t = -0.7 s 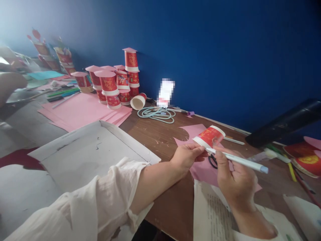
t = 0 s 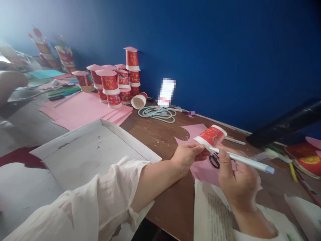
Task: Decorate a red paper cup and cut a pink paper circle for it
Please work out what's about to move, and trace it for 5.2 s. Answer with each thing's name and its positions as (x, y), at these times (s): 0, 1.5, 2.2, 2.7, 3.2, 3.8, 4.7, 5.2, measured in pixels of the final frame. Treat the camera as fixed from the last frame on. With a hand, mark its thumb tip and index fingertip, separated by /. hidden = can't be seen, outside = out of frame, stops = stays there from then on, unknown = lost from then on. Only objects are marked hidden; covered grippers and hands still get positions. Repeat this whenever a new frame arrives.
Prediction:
red paper cup: (211, 137) (209, 140) (209, 139) (220, 141) (217, 139) (211, 136) (216, 135) (212, 135)
white marker with pale blue end: (242, 160) (237, 159) (235, 160) (245, 162) (242, 156) (240, 161) (250, 169) (240, 163)
left hand: (210, 143)/(208, 147) (203, 145)/(206, 146) (201, 145)/(204, 146) (203, 145)/(208, 147) (209, 149)/(214, 151) (213, 146)/(210, 149) (206, 145)/(211, 145) (210, 143)/(210, 146)
right hand: (221, 152)/(216, 147) (219, 152)/(214, 147) (216, 153)/(213, 149) (234, 143)/(226, 144) (234, 144)/(234, 141) (221, 154)/(216, 146) (228, 157)/(223, 146) (221, 154)/(215, 146)

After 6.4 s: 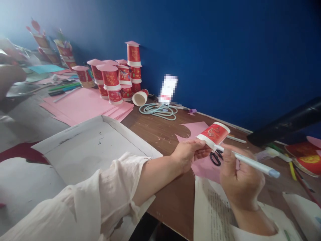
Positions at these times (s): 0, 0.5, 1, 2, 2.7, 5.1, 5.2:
red paper cup: (214, 135) (220, 134) (225, 138) (212, 133) (217, 133) (214, 135) (213, 134)
white marker with pale blue end: (246, 160) (259, 162) (242, 160) (238, 159) (254, 164) hidden (252, 161)
left hand: (204, 142)/(208, 142) (203, 140)/(207, 141) (212, 146)/(217, 146) (213, 140)/(210, 143) (205, 141)/(209, 142) (208, 144)/(213, 145) (207, 143)/(211, 143)
right hand: (224, 151)/(218, 145) (248, 145)/(233, 144) (231, 142)/(222, 148) (222, 150)/(218, 144) (231, 152)/(227, 145) unknown

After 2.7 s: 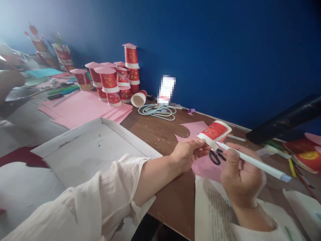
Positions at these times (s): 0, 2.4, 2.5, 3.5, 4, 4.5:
red paper cup: (215, 133) (213, 134) (211, 134) (209, 133) (209, 133) (207, 135)
white marker with pale blue end: (252, 161) hidden (250, 159) (240, 150) (235, 151) (231, 156)

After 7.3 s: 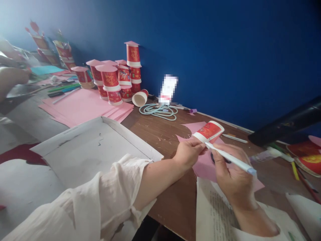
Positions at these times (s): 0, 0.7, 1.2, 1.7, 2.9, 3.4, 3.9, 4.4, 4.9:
red paper cup: (209, 133) (211, 134) (209, 136) (217, 131) (214, 131) (215, 132) (210, 131) (226, 140) (215, 133)
white marker with pale blue end: (230, 157) (248, 160) (240, 156) (264, 155) (246, 157) (240, 156) (263, 159) (247, 157) (258, 156)
left hand: (210, 144)/(210, 147) (206, 141)/(209, 143) (208, 141)/(208, 144) (203, 139)/(207, 140) (204, 140)/(209, 140) (211, 139)/(211, 142) (204, 139)/(208, 140) (208, 143)/(212, 146) (210, 145)/(214, 145)
right hand: (216, 152)/(215, 145) (226, 151)/(224, 147) (222, 150)/(221, 147) (253, 149)/(242, 150) (229, 151)/(228, 145) (223, 150)/(221, 145) (243, 148)/(240, 143) (236, 141)/(230, 141) (251, 146)/(253, 140)

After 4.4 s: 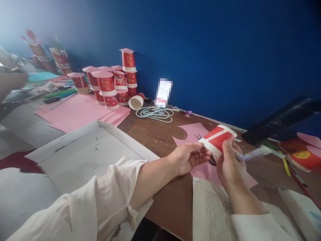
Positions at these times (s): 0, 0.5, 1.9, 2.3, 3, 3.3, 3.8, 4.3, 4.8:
red paper cup: (218, 140) (208, 134) (203, 134) (203, 136) (205, 135) (204, 135) (204, 135) (205, 135) (206, 140)
white marker with pale blue end: (238, 155) (247, 154) (223, 153) (224, 153) (242, 157) (226, 153) (224, 153) (223, 153) (232, 154)
right hand: (227, 140)/(223, 141) (240, 144)/(242, 139) (210, 148)/(207, 143) (210, 149)/(207, 144) (223, 149)/(220, 142) (211, 149)/(208, 142) (210, 149)/(207, 143) (209, 150)/(206, 143) (216, 149)/(213, 142)

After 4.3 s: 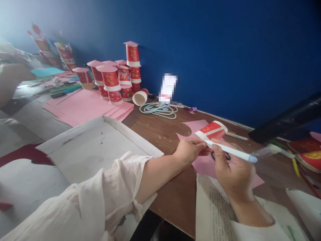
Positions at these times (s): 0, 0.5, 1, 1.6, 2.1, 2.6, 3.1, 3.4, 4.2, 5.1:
white marker with pale blue end: (231, 151) (241, 152) (234, 150) (233, 151) (232, 151) (235, 152) (233, 152) (234, 151) (258, 153) (235, 149)
left hand: (212, 142)/(213, 145) (210, 144)/(211, 146) (211, 143)/(211, 145) (208, 145)/(211, 149) (208, 145)/(211, 148) (206, 140)/(210, 141) (212, 140)/(210, 143) (213, 140)/(211, 144) (205, 141)/(209, 141) (205, 141)/(210, 142)
right hand: (216, 147)/(212, 140) (224, 146)/(220, 139) (220, 146)/(218, 140) (219, 146)/(215, 142) (219, 147)/(215, 141) (221, 147)/(217, 140) (218, 147)/(215, 141) (218, 146)/(215, 141) (236, 144)/(230, 142) (222, 145)/(218, 141)

